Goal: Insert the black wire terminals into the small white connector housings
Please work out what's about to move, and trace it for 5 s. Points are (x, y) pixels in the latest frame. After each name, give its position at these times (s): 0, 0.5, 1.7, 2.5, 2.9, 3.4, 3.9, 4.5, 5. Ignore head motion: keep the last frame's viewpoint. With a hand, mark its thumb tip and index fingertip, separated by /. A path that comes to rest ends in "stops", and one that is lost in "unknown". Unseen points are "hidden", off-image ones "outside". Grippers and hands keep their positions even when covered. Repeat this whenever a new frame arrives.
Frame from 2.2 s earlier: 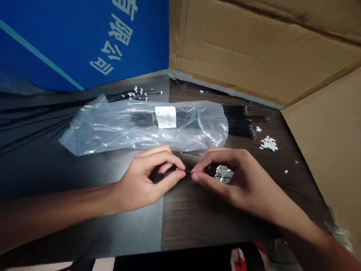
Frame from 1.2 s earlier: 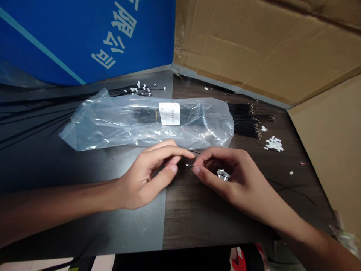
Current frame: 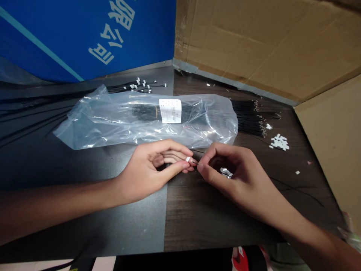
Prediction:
left hand: (189, 165)/(191, 158) (192, 166)/(190, 156) (188, 168)/(189, 164) (188, 167)/(191, 164) stops

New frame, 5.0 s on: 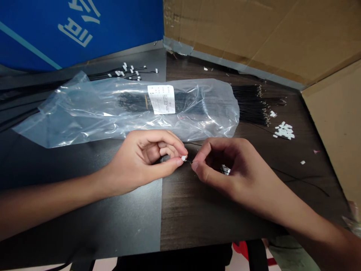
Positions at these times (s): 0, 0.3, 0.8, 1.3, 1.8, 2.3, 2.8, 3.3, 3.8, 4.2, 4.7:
small white connector housing: (184, 158) (184, 158) (184, 158) (185, 158) (184, 158) (183, 158) (185, 160) (185, 161) (187, 164) (187, 165) (185, 160)
left hand: (183, 164)/(188, 160) (182, 162)/(187, 160) (182, 162)/(188, 158) (183, 162)/(189, 159) (183, 162)/(189, 160) (183, 162)/(185, 160) (185, 163)/(188, 163) (185, 164)/(190, 162) (184, 166)/(191, 166) (184, 167)/(192, 167) (185, 164)/(192, 163)
right hand: (197, 172)/(198, 176) (197, 171)/(198, 176) (197, 171)/(197, 175) (199, 171)/(199, 176) (197, 172)/(199, 179) (197, 167)/(194, 171) (193, 169)/(191, 173) (191, 168)/(189, 175) (194, 173)/(195, 180) (193, 173)/(194, 180) (190, 169)/(190, 172)

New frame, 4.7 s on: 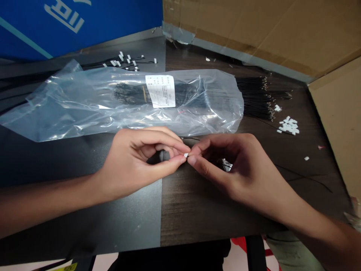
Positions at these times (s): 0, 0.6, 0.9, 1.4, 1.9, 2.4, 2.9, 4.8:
small white connector housing: (186, 155) (185, 160) (184, 160) (184, 162) (183, 162) (182, 161) (181, 160) hidden
thin black wire with terminal: (223, 163) (222, 167) (222, 168) (220, 170) (219, 170) (220, 171) (223, 168) outside
left hand: (186, 160)/(193, 159) (182, 163)/(192, 163) (179, 163)/(189, 163) (180, 165)/(188, 165) (181, 164)/(189, 166) (180, 162)/(188, 163) (178, 161)/(185, 164) unknown
right hand: (191, 165)/(191, 168) (187, 169)/(193, 172) (183, 174)/(192, 172) (181, 171)/(189, 175) (180, 173)/(187, 176) (183, 172)/(186, 174) (181, 174)/(189, 173) (273, 120)/(265, 128)

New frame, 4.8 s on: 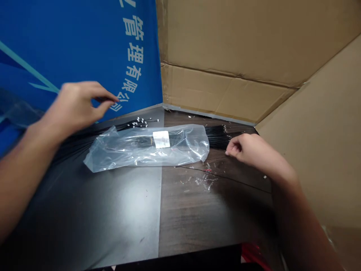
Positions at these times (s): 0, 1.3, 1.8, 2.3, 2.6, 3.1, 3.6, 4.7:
left hand: (109, 95)/(113, 97) (163, 144)/(165, 146) (174, 194)/(184, 199) (172, 190)/(180, 191) (171, 185)/(177, 179) (168, 174)/(173, 171) (171, 175)/(172, 168) (172, 176)/(175, 169)
right hand: (234, 152)/(230, 157) (237, 153)/(240, 154) (245, 157)/(243, 156) (232, 155)/(228, 154) (168, 188)/(182, 178) (178, 173)/(176, 172) stops

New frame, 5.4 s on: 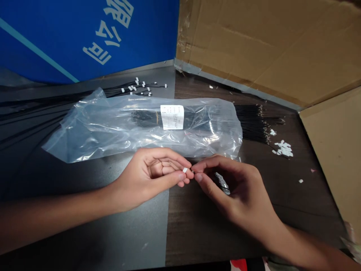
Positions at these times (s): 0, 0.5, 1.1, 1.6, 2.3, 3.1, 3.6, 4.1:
small white connector housing: (185, 170) (188, 173) (189, 175) (189, 175) (189, 178) (190, 183) (190, 181) (188, 180)
left hand: (190, 179)/(193, 168) (189, 181)/(194, 172) (191, 181)/(197, 173) (188, 181)/(199, 175) (188, 181)/(199, 178) (189, 185)/(197, 185) (188, 182)/(199, 182) (188, 181)/(196, 184)
right hand: (196, 176)/(192, 175) (194, 176)/(195, 177) (194, 179)/(196, 181) (195, 180)/(196, 182) (195, 183)/(196, 184) (191, 195)/(209, 189) (192, 191)/(209, 189) (190, 191)/(204, 188)

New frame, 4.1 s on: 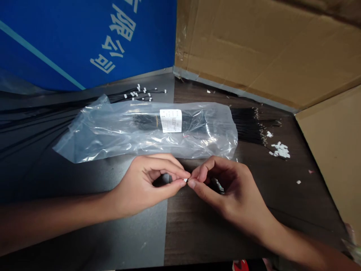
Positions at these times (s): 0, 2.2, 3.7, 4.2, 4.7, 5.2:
small white connector housing: (185, 180) (136, 91) hidden hidden hidden hidden
thin black wire with terminal: (218, 185) (29, 98) hidden hidden hidden hidden
pair of thin black wires: hidden hidden hidden (274, 108) (273, 138) (270, 200)
left hand: (185, 181)/(192, 183) (135, 93)/(138, 93) (179, 183)/(194, 191) (180, 184)/(194, 192) (179, 180)/(193, 187) (180, 175)/(193, 177)
right hand: (187, 190)/(200, 187) (265, 127)/(267, 125) (262, 118)/(265, 117) (315, 103)/(303, 103) unknown

